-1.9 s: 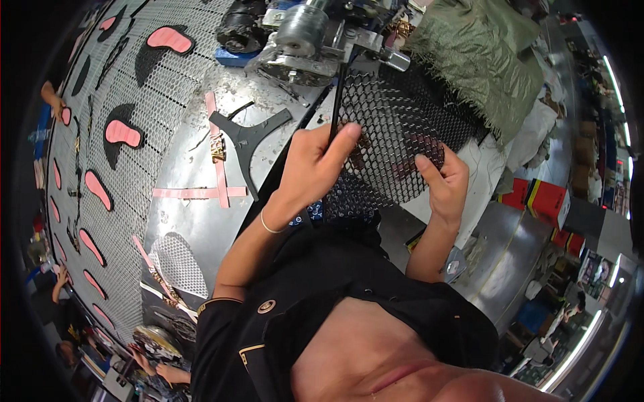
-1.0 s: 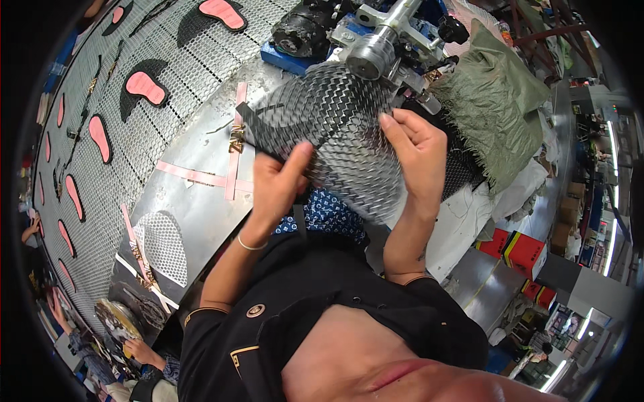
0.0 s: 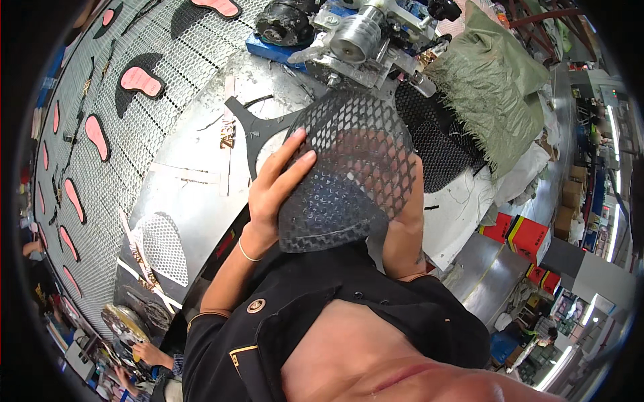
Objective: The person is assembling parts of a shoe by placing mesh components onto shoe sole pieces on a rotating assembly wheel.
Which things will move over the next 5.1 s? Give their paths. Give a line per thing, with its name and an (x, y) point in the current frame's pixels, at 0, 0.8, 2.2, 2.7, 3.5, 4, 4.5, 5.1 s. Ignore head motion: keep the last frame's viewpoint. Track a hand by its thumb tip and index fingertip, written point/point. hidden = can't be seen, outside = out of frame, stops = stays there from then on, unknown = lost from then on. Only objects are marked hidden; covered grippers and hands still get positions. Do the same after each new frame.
black mesh shoe upper: (347, 171) (336, 167) (191, 89) (87, 175) (106, 140) stops
pink sole with black rim: (97, 137) (97, 137) (97, 137) (97, 137) (106, 113) (101, 155) (93, 111) (111, 133)
left hand: (305, 181)/(307, 150) (319, 200)/(321, 167) (151, 130)/(173, 123) (96, 186)/(88, 173) (124, 105)/(103, 120) (116, 166)/(98, 176) (108, 120)/(86, 134) (129, 141)/(101, 137)
right hand: (371, 168)/(357, 139) (390, 149)/(410, 113) (378, 150)/(374, 137) (362, 144)/(364, 131) (357, 147)/(376, 130) (356, 144)/(375, 126) (357, 144)/(379, 127) (413, 143)/(444, 134)

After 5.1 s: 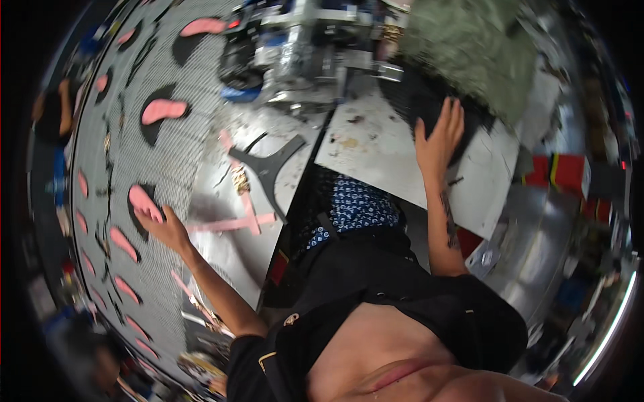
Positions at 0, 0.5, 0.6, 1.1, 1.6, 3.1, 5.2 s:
black mesh shoe upper: (423, 111) (436, 126) (439, 122) (354, 185) (363, 162) (288, 225) (139, 230)
pink sole with black rim: (124, 242) (124, 242) (124, 242) (124, 242) (124, 242) (124, 242) (126, 219)
left hand: (164, 205)/(137, 209) (253, 180)/(249, 161) (280, 180)/(295, 160) (318, 163)/(334, 164) (319, 114)/(355, 130) (292, 222)/(274, 203) (142, 221)/(133, 232)
right hand: (419, 122)/(443, 103) (445, 129)/(450, 114) (413, 160)/(410, 142) (393, 189)/(394, 154) (416, 172)/(408, 163) (356, 198)/(301, 182) (342, 173)/(333, 170)

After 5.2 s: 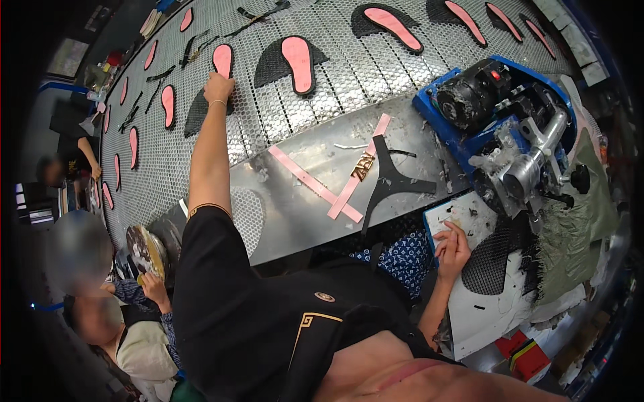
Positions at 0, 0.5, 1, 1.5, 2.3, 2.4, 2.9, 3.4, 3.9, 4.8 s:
pink sole with black rim: (222, 63) (215, 86) (212, 58) (261, 96) stops
black mesh shoe upper: (489, 261) (489, 261) (489, 261) (496, 262) (491, 286) (477, 290) (487, 286) (492, 271) (437, 245) (402, 281)
left hand: (235, 81)/(215, 79) (221, 106)/(194, 99) (226, 84)/(192, 84) (324, 141)/(314, 106) (448, 284)/(476, 289) (450, 284)/(473, 285) (450, 245)/(446, 248) (467, 201)/(466, 222) (419, 226)/(415, 235) (395, 230)/(404, 204)
right hand: (453, 234)/(447, 224) (454, 233)/(447, 224) (451, 235)/(445, 225) (495, 258)/(509, 261) (450, 267)/(459, 251) (447, 275)/(458, 258) (469, 291)/(473, 275) (496, 266)/(493, 256) (488, 228)/(484, 225) (429, 263)/(431, 231)

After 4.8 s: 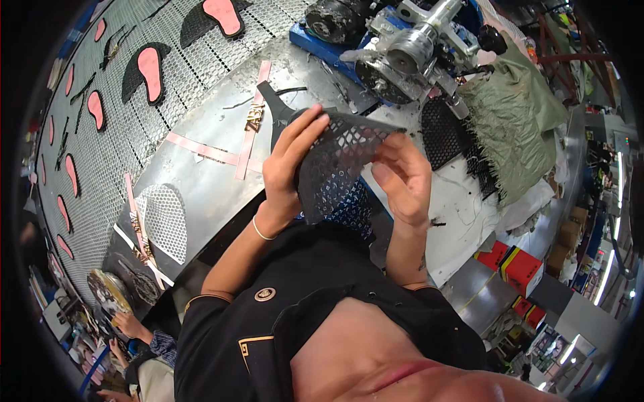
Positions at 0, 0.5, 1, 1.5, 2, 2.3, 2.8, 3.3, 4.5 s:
black mesh shoe upper: (340, 161) (333, 152) (398, 139) (410, 140) (345, 128) (343, 119) (246, 101) (97, 139) (117, 124)
pink sole with black rim: (97, 110) (97, 110) (97, 110) (97, 110) (97, 110) (97, 110) (97, 110) (97, 110) (95, 84)
left hand: (325, 152)/(325, 119) (328, 174)/(327, 140) (372, 136)/(374, 157) (379, 104)/(385, 140) (329, 144)/(323, 173) (343, 150)/(361, 194) (229, 127)/(244, 112) (109, 157)/(91, 145) (107, 107)/(86, 120)
right hand: (376, 169)/(365, 134) (372, 162)/(389, 122) (419, 183)/(436, 169) (426, 174)/(439, 161) (397, 128)/(404, 111) (461, 136)/(441, 127) (381, 130)/(368, 135) (376, 138)/(366, 143) (387, 142)/(371, 144)

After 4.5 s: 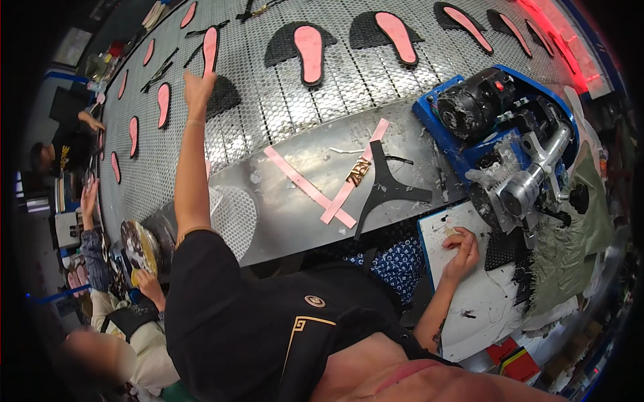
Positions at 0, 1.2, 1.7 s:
pink sole with black rim: (209, 50) (273, 158) (273, 158)
black mesh shoe upper: (503, 248) (503, 248) (503, 235)
left hand: (212, 77)/(185, 78) (373, 194)/(382, 163) (388, 226)/(410, 205)
right hand: (471, 236)/(456, 230) (494, 249)/(507, 254) (501, 236)/(505, 242)

